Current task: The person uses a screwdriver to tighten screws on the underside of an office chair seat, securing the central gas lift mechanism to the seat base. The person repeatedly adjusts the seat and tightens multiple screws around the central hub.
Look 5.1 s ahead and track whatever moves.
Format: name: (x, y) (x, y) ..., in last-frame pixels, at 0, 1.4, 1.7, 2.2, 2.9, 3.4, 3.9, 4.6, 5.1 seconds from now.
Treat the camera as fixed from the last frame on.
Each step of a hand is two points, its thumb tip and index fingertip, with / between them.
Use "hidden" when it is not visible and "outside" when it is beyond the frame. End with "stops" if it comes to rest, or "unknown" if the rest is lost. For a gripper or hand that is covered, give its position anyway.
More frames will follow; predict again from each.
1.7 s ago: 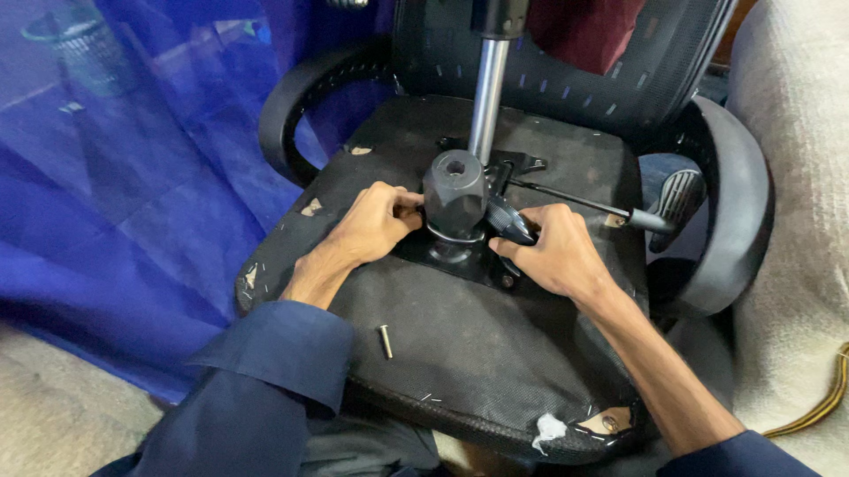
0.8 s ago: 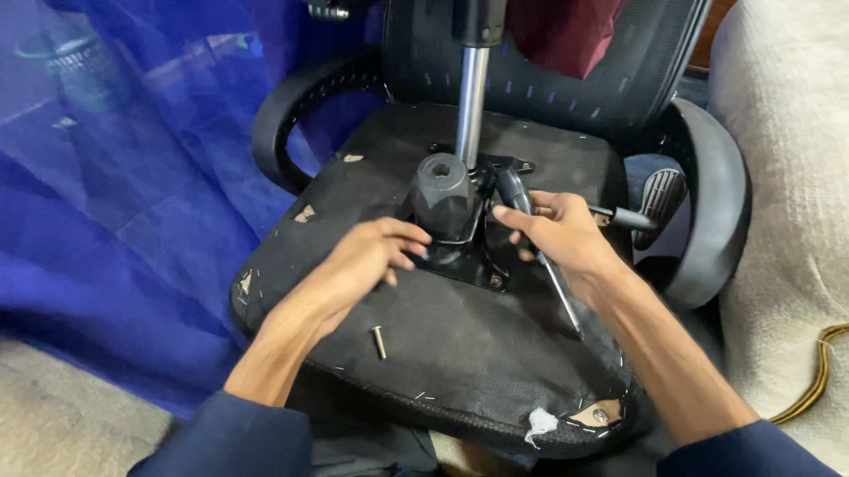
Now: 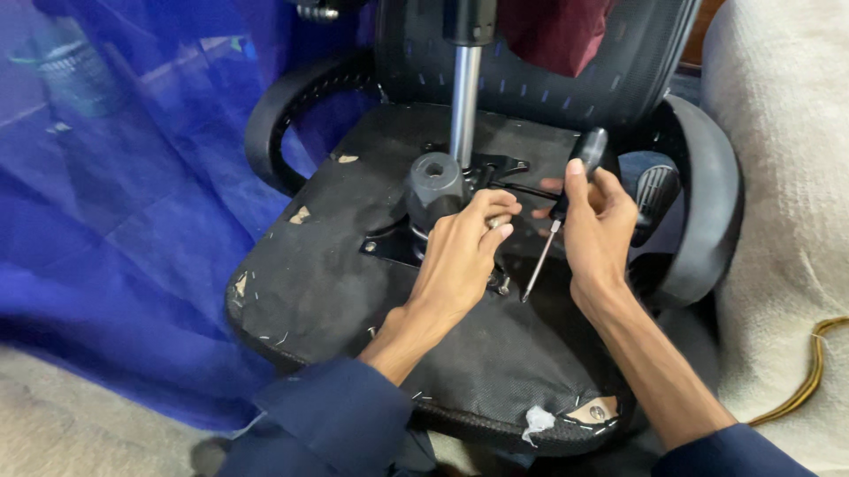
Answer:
black-handled screwdriver: (565, 201) (561, 165) (554, 165) (540, 172) (526, 177) (515, 176) (526, 181) (522, 182) (534, 188)
metal screw: (499, 221) (501, 272) (499, 273) (502, 275) (498, 284) stops
left hand: (506, 221)/(510, 197) (509, 274)/(513, 252) (512, 276)/(512, 248) (505, 282)/(496, 259) (516, 258)/(512, 237) (510, 248)/(516, 238) (509, 240)/(520, 236) (511, 244)/(522, 234) (513, 247)/(516, 243)
right hand: (575, 165)/(561, 179) (572, 127)/(586, 101) (561, 131)/(574, 99) (538, 150)/(555, 112) (508, 169)/(533, 127) (514, 185)/(526, 135) (519, 179)/(517, 160) (517, 186)/(509, 160) (503, 205)/(507, 177)

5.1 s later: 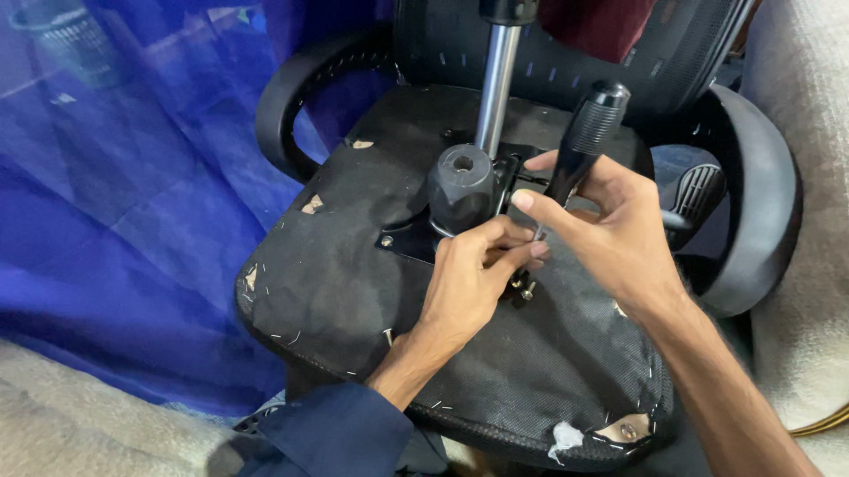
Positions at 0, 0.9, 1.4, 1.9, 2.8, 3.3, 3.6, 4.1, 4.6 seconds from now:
black-handled screwdriver: (561, 183) (542, 174) (542, 177) (545, 178) (552, 173) (545, 178) (535, 175) stops
left hand: (537, 245)/(538, 241) (531, 234)/(538, 227) (529, 237)/(534, 226) (533, 245)/(528, 243) (532, 235)/(541, 227) (530, 236)/(538, 225) (541, 241)/(531, 224) (530, 233)/(538, 218) (528, 235)/(538, 227)
right hand: (528, 201)/(532, 171) (546, 178)/(528, 153) (541, 182)/(533, 155) (522, 198)/(521, 173) (589, 161)/(531, 149) (573, 167)/(525, 153) (549, 185)/(532, 158) (558, 174)/(520, 159) (565, 176)/(520, 166)

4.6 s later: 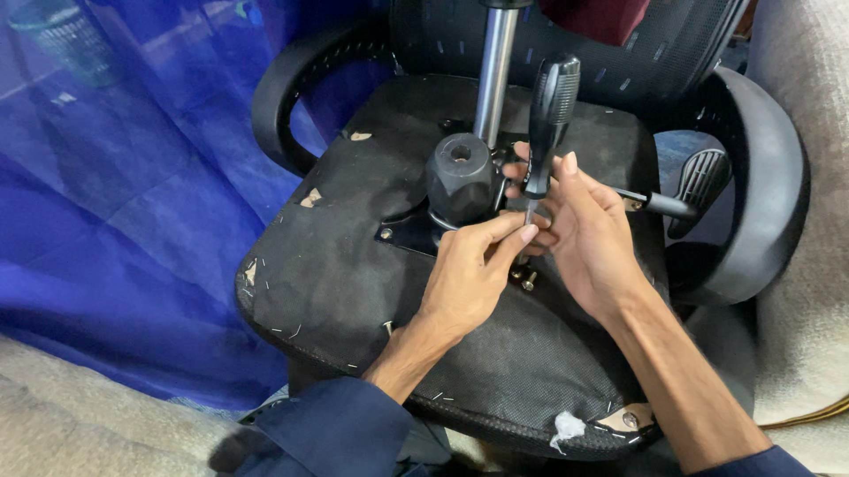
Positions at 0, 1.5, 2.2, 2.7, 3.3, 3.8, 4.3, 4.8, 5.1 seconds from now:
left hand: (532, 228)/(543, 219) (533, 230)/(539, 220) (541, 235)/(530, 211) (531, 222)/(537, 209) (528, 226)/(535, 210) (527, 234)/(529, 216) (533, 238)/(524, 222) (539, 239)/(530, 218) (526, 231)/(533, 218)
right hand: (570, 167)/(523, 158) (560, 170)/(524, 154) (547, 178)/(524, 160) (558, 167)/(518, 156) (567, 164)/(520, 153) (537, 179)/(520, 159) (539, 179)/(524, 164) (549, 171)/(520, 161) (550, 168)/(518, 155)

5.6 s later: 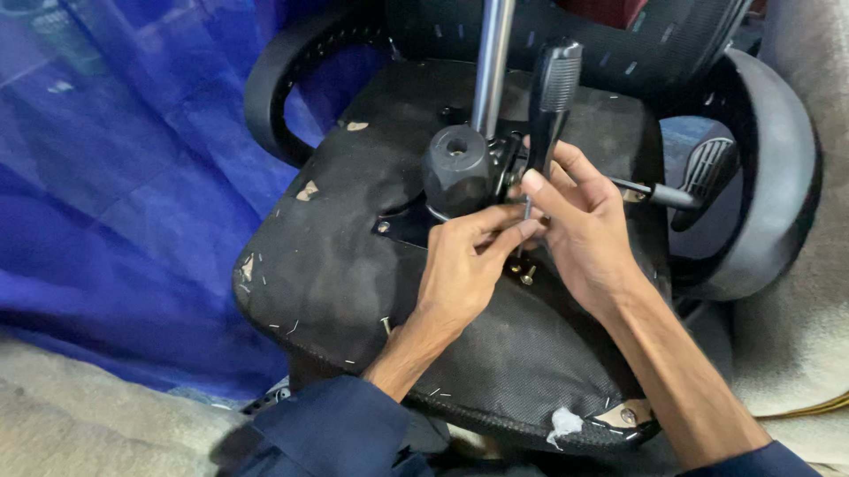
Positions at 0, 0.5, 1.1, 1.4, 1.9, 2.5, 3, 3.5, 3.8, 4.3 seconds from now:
black-handled screwdriver: (539, 156) (540, 156) (533, 161) (547, 156) (554, 157) (555, 155) (555, 152) (563, 150) (572, 151) (572, 146)
metal screw: (516, 268) (517, 268) (526, 279) (530, 278) (529, 275) (522, 274) (520, 273) (530, 270) stops
left hand: (531, 225)/(536, 208) (534, 227)/(534, 211) (472, 211)/(424, 180) (486, 204)/(456, 130) (485, 200)/(456, 135) (508, 187)/(481, 143) (503, 165)/(460, 139) (517, 163)/(463, 133) (495, 231)/(450, 143) (496, 229)/(453, 168)
right hand: (532, 175)/(522, 146) (534, 171)/(529, 142) (520, 176)/(516, 139) (542, 161)/(530, 142) (566, 150)/(539, 137) (572, 147)/(542, 133) (573, 146)/(544, 130) (576, 143)/(554, 130) (556, 147)/(550, 141) (559, 148)/(546, 139)

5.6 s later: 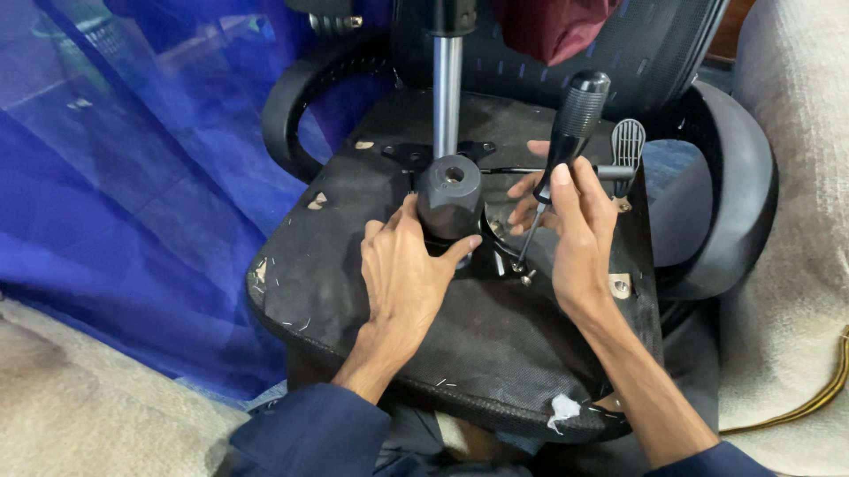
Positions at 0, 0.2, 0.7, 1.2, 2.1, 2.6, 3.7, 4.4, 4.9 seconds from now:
black-handled screwdriver: (553, 170) (549, 165) (547, 171) (569, 169) (548, 163) (537, 163) stops
left hand: (473, 242)/(424, 207) (487, 236)/(410, 172) (525, 259)/(508, 233) (527, 234)/(536, 222) (524, 226)/(532, 225) (525, 230)/(525, 227) (523, 230)/(531, 215) (533, 231)/(525, 220) (526, 230)/(526, 224)
right hand: (562, 169)/(534, 149) (543, 179)/(537, 145) (511, 189)/(546, 161) (551, 162)/(544, 136) (548, 168)/(531, 140) (524, 174)/(527, 160) (541, 175)/(540, 149) (530, 177)/(535, 150) (547, 175)/(524, 158)

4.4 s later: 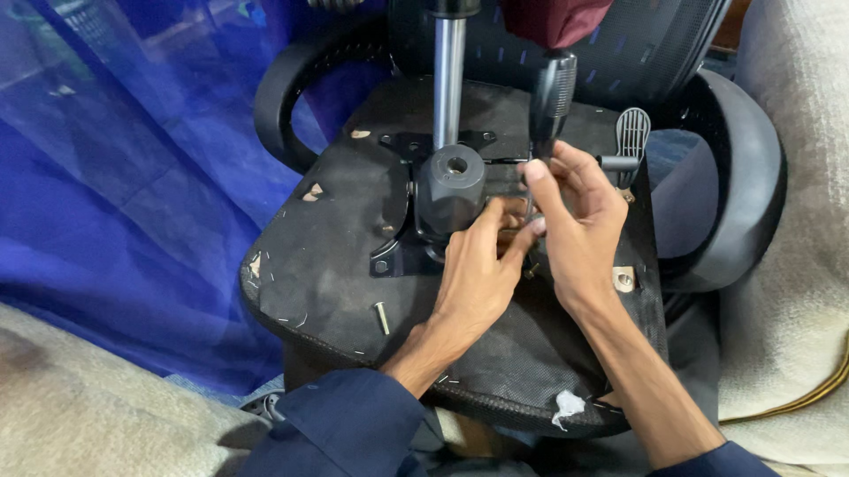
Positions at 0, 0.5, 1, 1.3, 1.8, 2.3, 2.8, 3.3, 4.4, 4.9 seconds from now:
left hand: (537, 224)/(529, 212) (530, 223)/(530, 217) (522, 227)/(533, 214) (533, 225)/(525, 217) (531, 226)/(531, 218) (518, 222)/(527, 208) (524, 220)/(533, 216) (484, 221)/(453, 206) (490, 166)/(460, 148) (476, 240)/(456, 162)
right hand: (535, 168)/(540, 141) (552, 167)/(528, 150) (559, 169)/(535, 152) (538, 173)/(543, 149) (549, 166)/(532, 153) (534, 166)/(517, 142) (526, 162)/(511, 135) (516, 181)/(523, 157) (544, 172)/(531, 145) (544, 171)/(532, 147)

